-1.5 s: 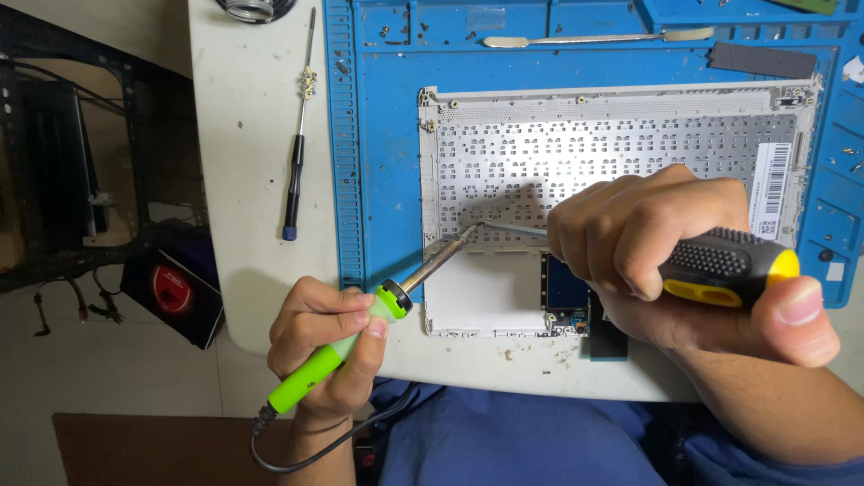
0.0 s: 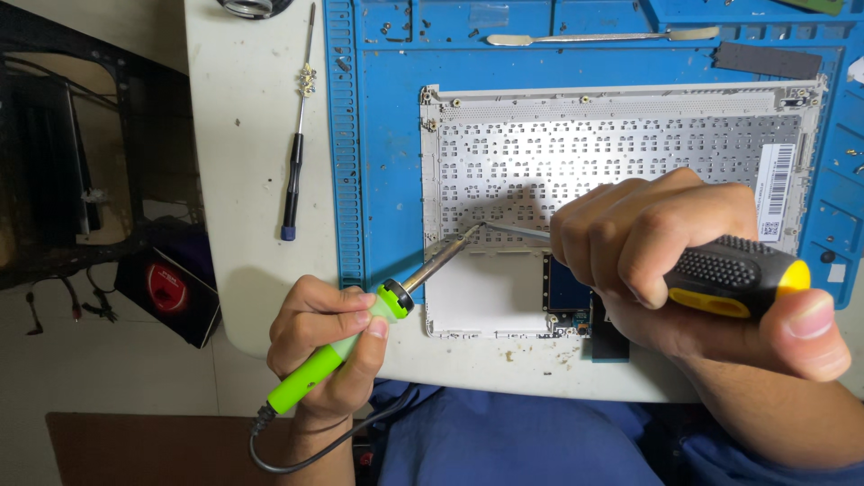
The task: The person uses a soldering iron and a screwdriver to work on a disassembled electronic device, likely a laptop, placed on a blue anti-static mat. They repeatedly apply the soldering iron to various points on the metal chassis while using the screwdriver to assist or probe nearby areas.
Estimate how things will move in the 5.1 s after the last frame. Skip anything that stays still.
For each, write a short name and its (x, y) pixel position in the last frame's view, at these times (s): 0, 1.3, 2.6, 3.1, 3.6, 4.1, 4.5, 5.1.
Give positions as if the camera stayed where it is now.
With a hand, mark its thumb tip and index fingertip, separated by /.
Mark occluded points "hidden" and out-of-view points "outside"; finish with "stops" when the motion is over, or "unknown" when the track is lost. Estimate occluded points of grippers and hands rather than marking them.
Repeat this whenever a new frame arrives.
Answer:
green-handled soldering iron: (382, 308) (381, 308) (379, 308) (380, 306) (379, 309) (326, 293) (318, 297) (315, 299)
black and yellow screwdriver: (709, 273) (713, 267) (712, 265) (712, 266) (712, 263) (706, 286) (719, 248) (714, 240)
left hand: (377, 321)/(362, 326) (374, 323)/(359, 326) (371, 322)/(355, 328) (373, 321)/(358, 325) (368, 326)/(353, 327) (299, 298)/(281, 318) (292, 304)/(279, 324) (287, 304)/(275, 323)
right hand: (806, 299)/(659, 299) (809, 288)/(661, 299) (810, 282)/(658, 295) (812, 284)/(661, 297) (798, 276)/(661, 293) (832, 324)/(651, 306) (822, 264)/(651, 284) (819, 238)/(657, 282)

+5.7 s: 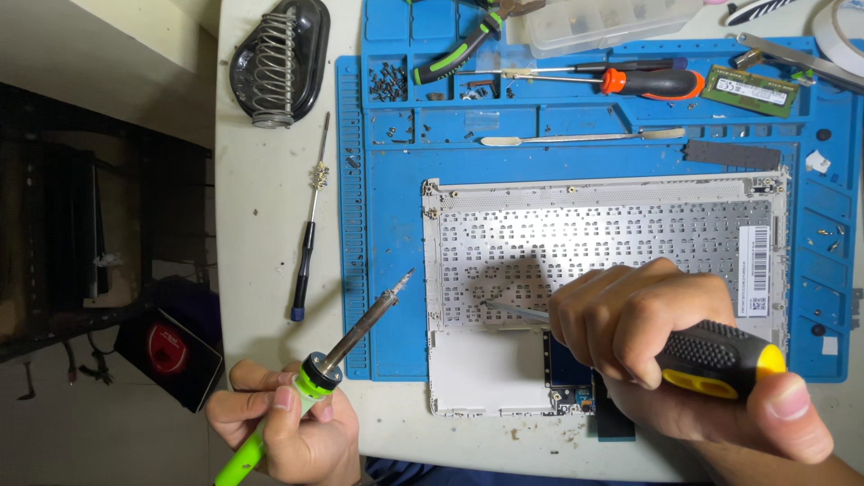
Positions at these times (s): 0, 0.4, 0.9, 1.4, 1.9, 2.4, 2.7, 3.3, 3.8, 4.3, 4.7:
green-handled soldering iron: (313, 382) (310, 379) (310, 377) (307, 378) (306, 378) (308, 378) (316, 377) (319, 379) (386, 399) (379, 316) (383, 307)
black and yellow screwdriver: (697, 355) (708, 358) (722, 331) (760, 334) (728, 322) (789, 377) outside (776, 383) (762, 366) (774, 368) (768, 370)
left hand: (285, 392)/(271, 410) (282, 388)/(270, 407) (283, 390)/(265, 410) (279, 391)/(268, 414) (278, 391)/(266, 413) (281, 389)/(265, 412) (291, 387)/(270, 408) (291, 389)/(271, 412) (364, 401)/(344, 418) (364, 282)/(323, 304) (369, 279)/(333, 295)
right hand: (777, 388)/(650, 379) (794, 390)/(657, 391) (825, 351)/(667, 347) outside/(698, 343) (826, 335)/(673, 334) outside/(725, 384) outside/(838, 409) outside/(717, 387) outside/(704, 376) outside/(711, 384) outside/(701, 385)

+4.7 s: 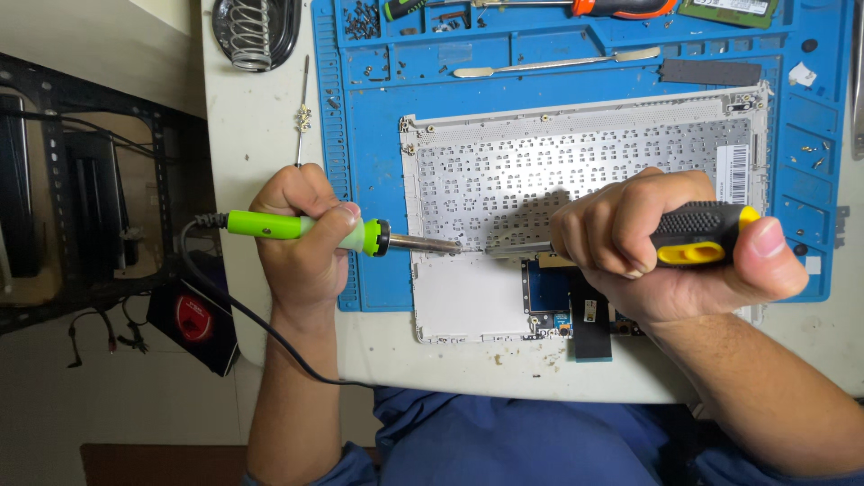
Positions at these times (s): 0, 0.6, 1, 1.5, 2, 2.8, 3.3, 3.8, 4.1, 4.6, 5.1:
right hand: (759, 234)/(639, 268) (757, 236)/(639, 266) (758, 236)/(640, 266) (756, 239)/(636, 271) (750, 235)/(640, 265) (746, 234)/(639, 266) (742, 233)/(641, 266) (740, 239)/(640, 261) stops

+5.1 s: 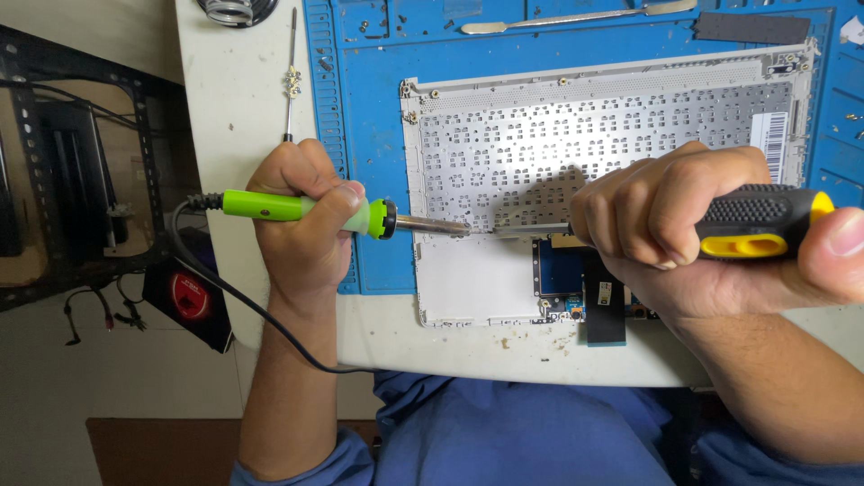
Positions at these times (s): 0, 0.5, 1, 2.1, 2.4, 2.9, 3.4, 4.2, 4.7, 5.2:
green-handled soldering iron: (370, 217) (362, 215) (315, 222) (314, 225) (312, 222) (297, 223) (301, 227) (317, 223) (320, 225) (324, 222)
black and yellow screwdriver: (733, 223) (739, 219) (750, 217) (744, 220) (740, 226) (778, 274) (664, 242) (642, 246) (643, 246) (635, 256)
left hand: (355, 189)/(315, 206) (343, 188)/(309, 207) (293, 195)/(258, 213) (291, 198)/(262, 214) (289, 196)/(254, 214) (271, 194)/(234, 215) (280, 199)/(236, 220) (298, 194)/(252, 214) (304, 194)/(261, 215) (310, 193)/(267, 213)
right hand: (852, 236)/(681, 251) (855, 227)/(683, 252) (854, 219)/(684, 261) (843, 222)/(680, 263) (831, 229)/(675, 266) outside/(709, 297) (746, 245)/(617, 265) (709, 261)/(602, 278) (712, 260)/(599, 277) (691, 277)/(598, 287)

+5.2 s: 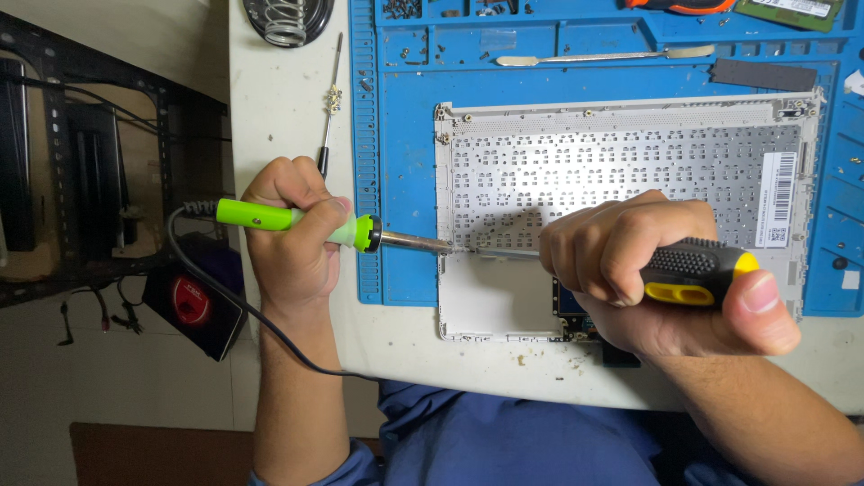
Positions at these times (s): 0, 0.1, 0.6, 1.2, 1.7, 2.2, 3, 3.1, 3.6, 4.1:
black and yellow screwdriver: (676, 271) (676, 270) (674, 273) (673, 273) (671, 270) (672, 268) (671, 270) (671, 270) (667, 272) (659, 276)
right hand: (740, 288)/(633, 301) (748, 286)/(634, 299) (738, 288)/(630, 300) (744, 290)/(630, 304) (734, 283)/(629, 301) (735, 280)/(625, 298) (738, 282)/(631, 298) (735, 281)/(632, 299) (724, 287)/(630, 298) (712, 290)/(623, 304)

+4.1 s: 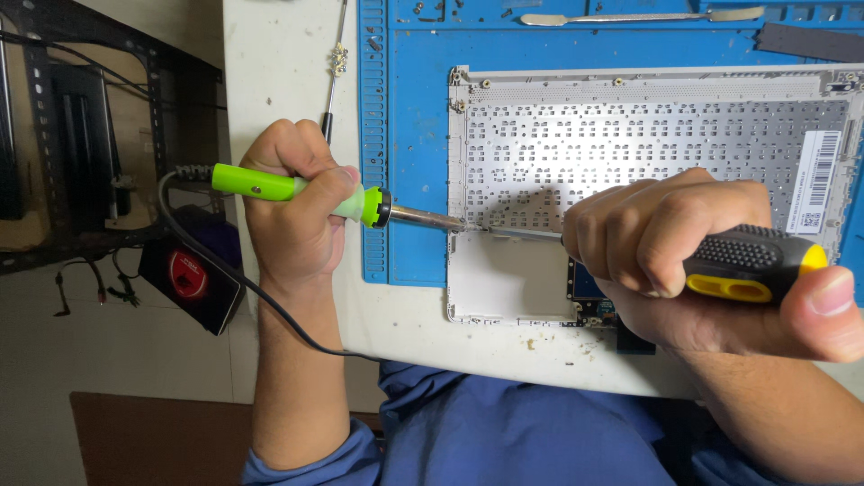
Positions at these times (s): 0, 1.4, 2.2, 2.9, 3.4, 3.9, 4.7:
green-handled soldering iron: (365, 205) (293, 197) (291, 198) (287, 197) (282, 184) (320, 164) (393, 166)
black and yellow screwdriver: (726, 263) (746, 268) (740, 264) (735, 287) outside outside outside
left hand: (353, 173)/(306, 189) (266, 172)/(235, 197) (266, 173)/(236, 196) (257, 171)/(229, 198) (250, 156)/(225, 190) (294, 151)/(262, 176) (378, 159)/(347, 184)
right hand: (826, 282)/(666, 293) (858, 292)/(674, 295) (842, 290)/(671, 296) (831, 316)/(667, 306) unknown

